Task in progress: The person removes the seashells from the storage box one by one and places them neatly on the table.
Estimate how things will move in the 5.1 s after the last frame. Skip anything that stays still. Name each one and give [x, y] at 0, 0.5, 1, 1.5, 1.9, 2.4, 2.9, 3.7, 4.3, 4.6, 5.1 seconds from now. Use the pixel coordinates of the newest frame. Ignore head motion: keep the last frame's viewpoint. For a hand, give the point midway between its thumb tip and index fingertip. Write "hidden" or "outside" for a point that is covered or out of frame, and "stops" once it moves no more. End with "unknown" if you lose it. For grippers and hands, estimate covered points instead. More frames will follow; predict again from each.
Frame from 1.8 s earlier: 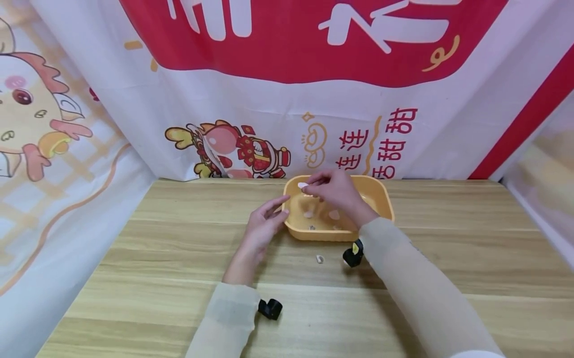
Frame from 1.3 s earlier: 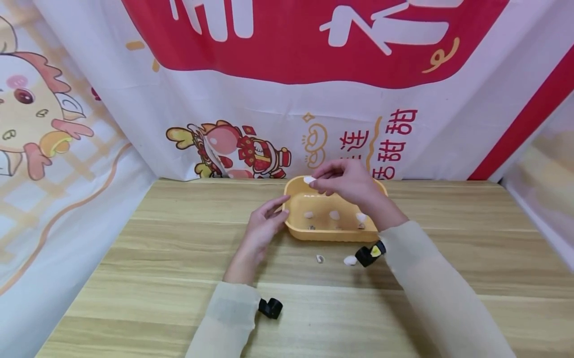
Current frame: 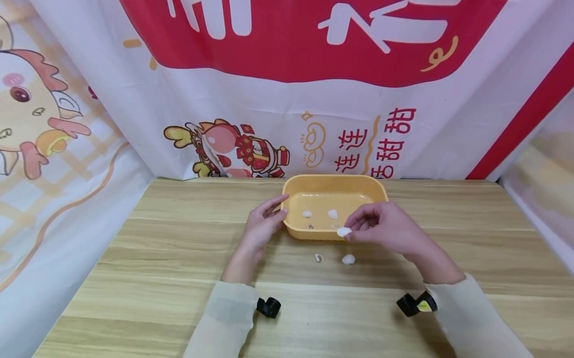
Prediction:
white oval seashell: [343, 232] [365, 248] [377, 259] stops
right hand: [342, 232] [361, 249] [372, 259] [372, 258] [372, 260] [372, 261] [372, 260] [397, 237] [402, 231] [389, 221] [355, 209]

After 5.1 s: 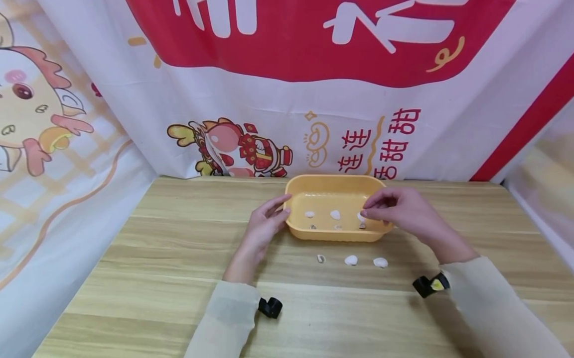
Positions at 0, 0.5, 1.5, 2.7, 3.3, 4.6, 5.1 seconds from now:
small white seashell: [309, 214] [309, 214] [309, 215] [308, 209] [310, 196] [323, 219] [326, 243]
right hand: [359, 210] [327, 208] [305, 213] [304, 210] [307, 197] [320, 220] [324, 244]

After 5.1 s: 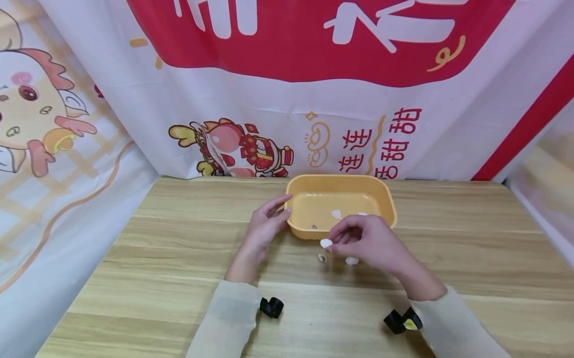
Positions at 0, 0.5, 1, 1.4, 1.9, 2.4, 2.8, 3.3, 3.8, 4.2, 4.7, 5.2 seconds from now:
small white seashell: [326, 243] [329, 265] [329, 277] [325, 279] stops
right hand: [325, 244] [329, 266] [326, 278] [321, 279] [320, 282] [320, 283] [320, 283] [322, 278] [329, 271] [335, 266] [350, 255] [349, 223]

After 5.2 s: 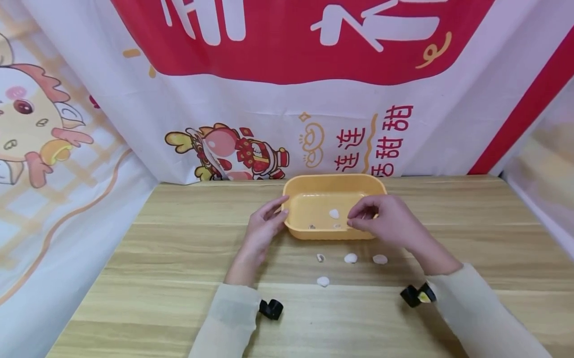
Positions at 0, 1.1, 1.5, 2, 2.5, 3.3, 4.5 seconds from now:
white fan-shaped seashell: [334, 213] [334, 214] [334, 214] [334, 215] [334, 215] [333, 203] [343, 224]
right hand: [345, 222] [328, 213] [329, 214] [328, 216] [329, 217] [329, 203] [340, 224]

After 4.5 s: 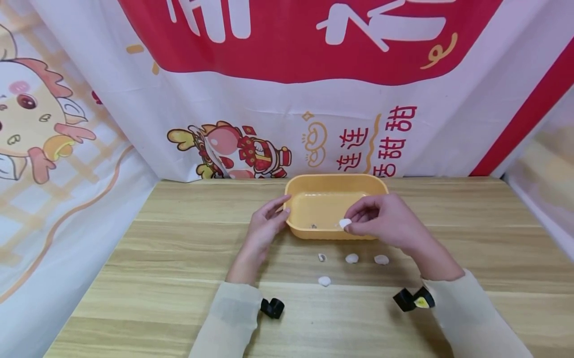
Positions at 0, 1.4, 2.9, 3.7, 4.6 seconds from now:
white fan-shaped seashell: [345, 224] [357, 279] stops
right hand: [342, 224] [351, 277] [353, 281] [389, 245] [382, 220]

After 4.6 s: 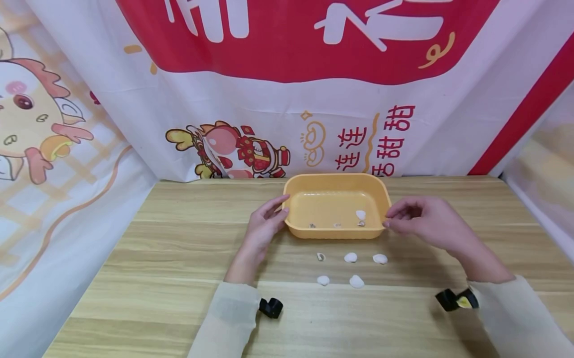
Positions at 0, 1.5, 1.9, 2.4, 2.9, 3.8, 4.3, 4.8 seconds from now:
white rounded seashell: [361, 215] [357, 217] [353, 216] [348, 204] [352, 202] [363, 232] [371, 257] [376, 266]
right hand: [381, 220] [354, 219] [347, 217] [344, 204] [348, 200] [360, 228] [368, 251] [373, 261]

